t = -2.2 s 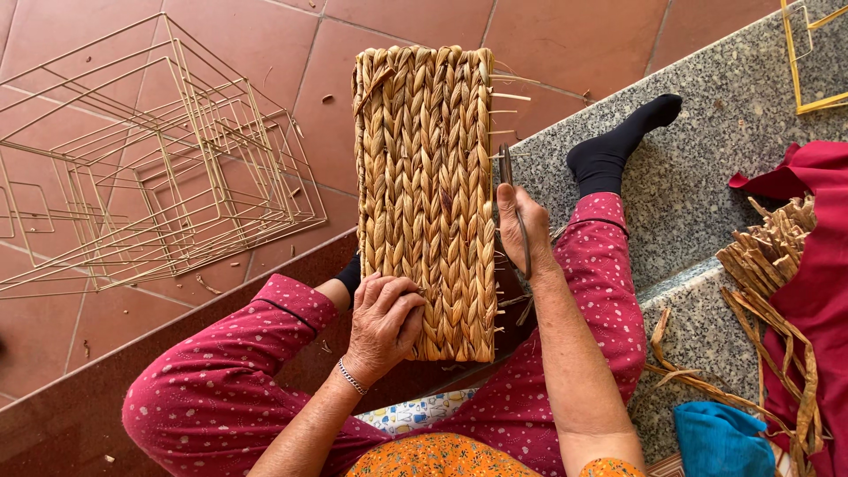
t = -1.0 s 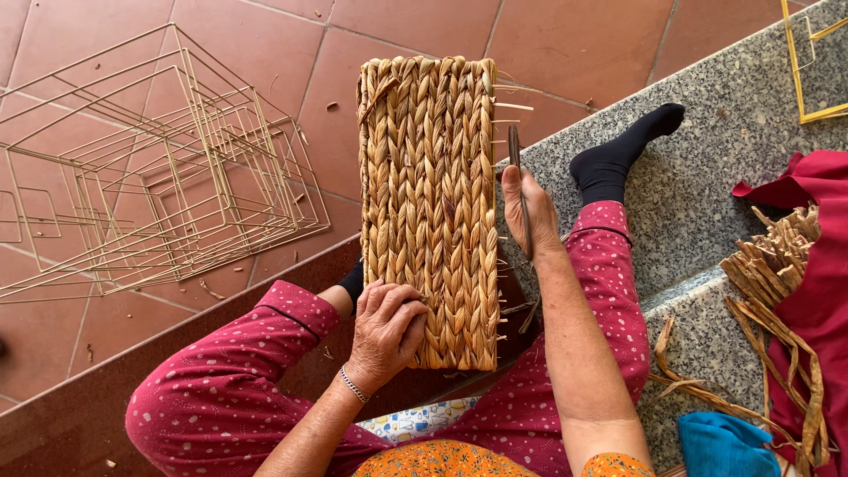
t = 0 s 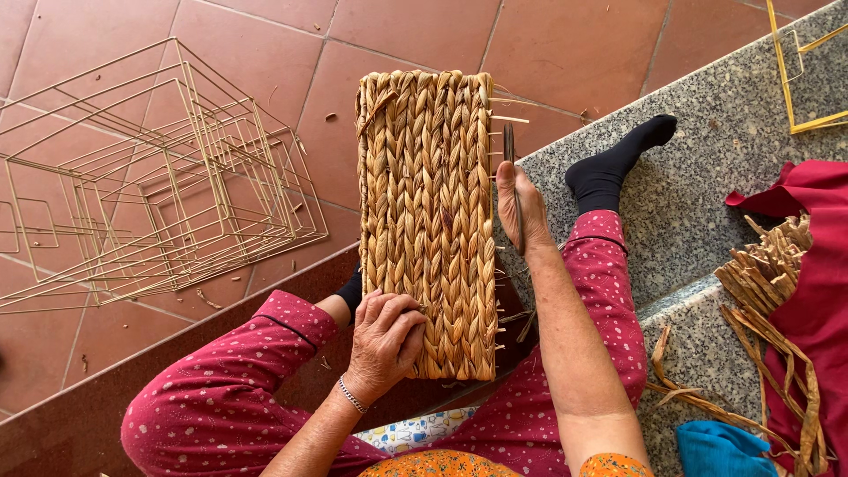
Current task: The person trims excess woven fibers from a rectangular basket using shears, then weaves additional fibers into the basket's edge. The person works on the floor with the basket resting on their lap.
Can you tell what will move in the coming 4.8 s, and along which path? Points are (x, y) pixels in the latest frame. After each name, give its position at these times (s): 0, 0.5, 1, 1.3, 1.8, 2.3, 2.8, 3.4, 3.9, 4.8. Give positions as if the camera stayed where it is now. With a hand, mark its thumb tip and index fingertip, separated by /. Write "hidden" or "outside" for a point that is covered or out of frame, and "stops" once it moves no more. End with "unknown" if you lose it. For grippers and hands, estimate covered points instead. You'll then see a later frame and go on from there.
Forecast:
rectangular woven basket: (427, 224) (426, 227) (425, 227) (425, 229) (424, 228) (390, 218) (385, 209) (429, 226) (451, 220) (449, 221)
dark metal shears: (513, 183) (508, 166) (510, 166) (508, 153) (516, 150) (510, 254) (485, 266) (523, 273) (541, 282) (555, 282)
left hand: (420, 325)/(420, 319) (419, 326)/(420, 320) (420, 329)/(420, 322) (420, 331)/(420, 324) (416, 329)/(416, 322) (341, 283)/(319, 259) (319, 266)/(323, 255) (355, 270)/(376, 269) (358, 256)/(352, 239) (282, 203)/(301, 208)
right hand: (509, 166)/(498, 181) (502, 145)/(492, 160) (509, 149)/(497, 158) (505, 132)/(498, 136) (520, 131)/(501, 152) (493, 245)/(495, 248) (471, 263)/(473, 260) (509, 269)/(513, 264) (529, 270)/(534, 261) (538, 274)/(541, 264)

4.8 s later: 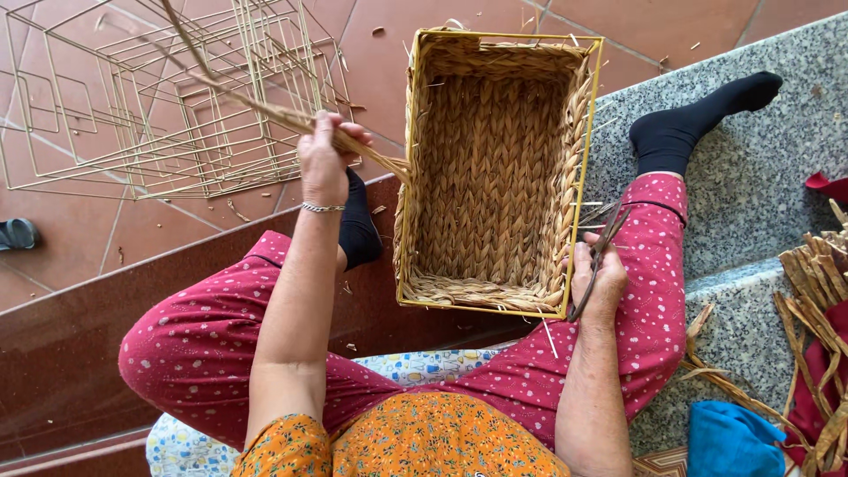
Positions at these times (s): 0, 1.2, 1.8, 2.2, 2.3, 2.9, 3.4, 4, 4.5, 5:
rectangular woven basket: (497, 172) (485, 158) (488, 181) (487, 177) (487, 178) (491, 176) (494, 175) (497, 174) stops
dark metal shears: (598, 258) (529, 220) (472, 94) (465, 73) (463, 71) (487, 73) (453, 147) (457, 141) (435, 172) (442, 173)
left hand: (323, 116)/(342, 126) (372, 161)/(364, 169) (424, 192)/(404, 160) (424, 193)/(405, 158) (424, 193)/(405, 159) (426, 190)/(406, 158) (426, 190)/(409, 159) (426, 190)/(409, 158) (421, 195)/(410, 158) (420, 196)/(410, 159)
right hand: (581, 247)/(585, 237) (506, 225)/(519, 197) (445, 104)/(484, 76) (437, 76)/(477, 66) (439, 73)/(477, 66) (461, 71)/(481, 78) (438, 129)/(447, 153) (443, 128)/(449, 155) (422, 161)/(433, 163) (431, 159)/(430, 175)

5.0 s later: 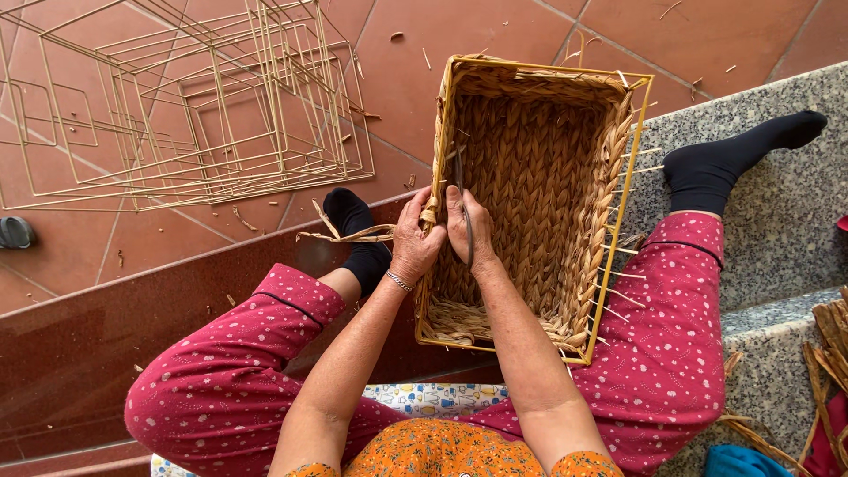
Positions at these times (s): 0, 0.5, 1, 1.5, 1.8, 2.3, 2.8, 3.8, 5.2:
dark metal shears: (462, 203) (455, 205) (456, 210) (447, 220) (441, 221) (445, 221) (445, 213) (451, 211) (464, 163)
left hand: (439, 228)/(429, 188) (436, 224)/(428, 190) (421, 205)/(410, 173) (447, 157)/(448, 153) (443, 154)/(452, 149) (462, 152)/(464, 155) (407, 121)/(405, 116) (433, 177)/(432, 164) (437, 178)/(436, 164)
right hand: (452, 190)/(449, 203) (443, 196)/(453, 187) (445, 196)/(445, 203) (430, 205)/(449, 196) (428, 204)/(446, 199) (433, 203)/(443, 212) (433, 198)/(450, 184) (438, 199)/(452, 185) (454, 130)/(449, 140)

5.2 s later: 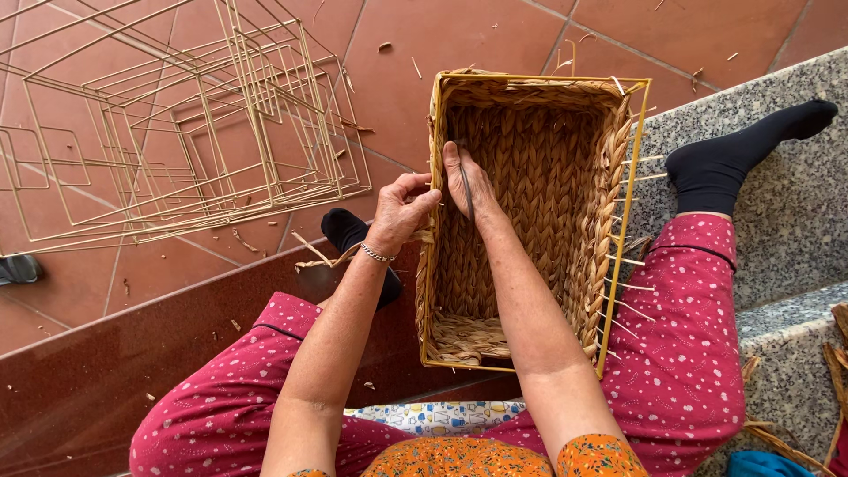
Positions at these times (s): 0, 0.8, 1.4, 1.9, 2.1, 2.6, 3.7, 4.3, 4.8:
rectangular woven basket: (527, 223) (526, 220) (520, 230) (525, 232) (522, 232) (525, 199) (519, 203) (521, 210) (506, 233)
dark metal shears: (464, 175) (490, 181) (469, 200) (458, 197) (497, 215) (479, 300) (442, 355) (457, 350) (593, 367)
left hand: (437, 194)/(435, 178) (435, 195)/(434, 179) (430, 188)/(422, 160) (433, 193)/(424, 162) (427, 200)/(420, 172) (391, 247)/(385, 231) (432, 293)/(436, 289) (458, 280)/(456, 285) (366, 249)/(374, 248)
right hand: (452, 143)/(447, 150) (484, 155)/(494, 167) (462, 196)/(462, 181) (448, 186)/(446, 187) (489, 201)/(476, 205) (461, 296)/(462, 289) (422, 351)/(442, 354) (450, 351)/(450, 352) (581, 380)/(583, 341)

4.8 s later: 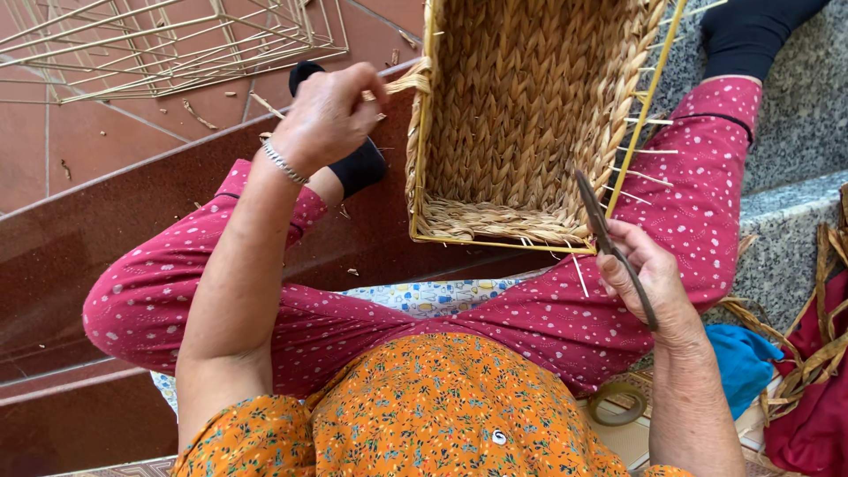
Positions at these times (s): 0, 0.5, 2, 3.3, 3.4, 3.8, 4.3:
rectangular woven basket: (530, 93) (530, 93) (529, 103) (535, 111) (537, 111) (532, 109) (529, 107)
dark metal shears: (612, 248) (648, 256) (569, 231) (586, 168) (586, 168) (586, 166) (573, 177)
left hand: (372, 102)/(381, 102) (482, 218)/(481, 203) (594, 165)/(588, 167) (580, 125)/(578, 126) (581, 125)/(578, 126) (576, 124)/(572, 126) (594, 103)/(596, 101)
right hand: (601, 258)/(601, 225) (620, 277)/(656, 219) (584, 223)/(553, 218) (594, 151)/(566, 162) (592, 153)/(566, 168) (592, 148)/(567, 160) (584, 158)/(563, 178)

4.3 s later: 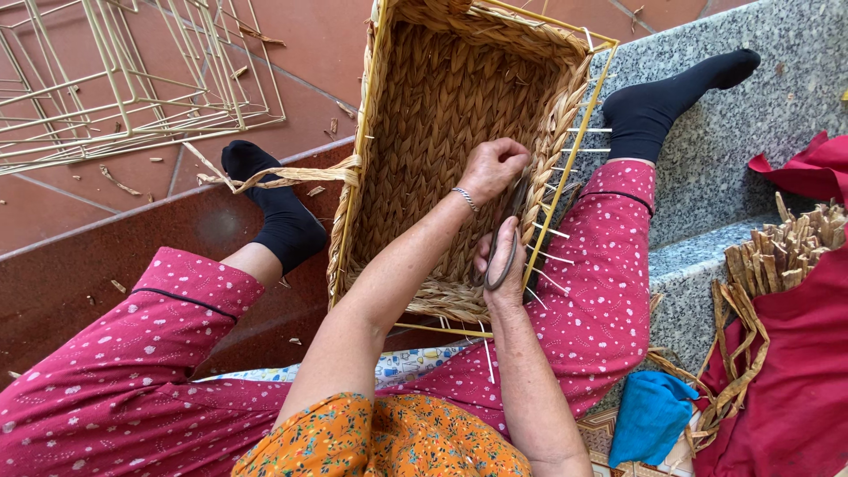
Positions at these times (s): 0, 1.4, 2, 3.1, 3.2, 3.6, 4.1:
rectangular woven basket: (464, 167) (454, 166) (450, 164) (451, 152) stops
dark metal shears: (506, 233) (499, 244) (494, 244) (605, 68) (604, 61) (597, 64) (590, 63)
left hand: (523, 158)/(524, 156) (536, 138)/(533, 138) (530, 127)/(529, 120) (542, 55)/(543, 58) stops
right hand: (515, 218)/(496, 232) (509, 232)/(490, 225) (501, 231)/(482, 226) (562, 54)/(616, 95) (558, 50)/(610, 91) (561, 59)/(585, 87) (558, 54)/(571, 90)

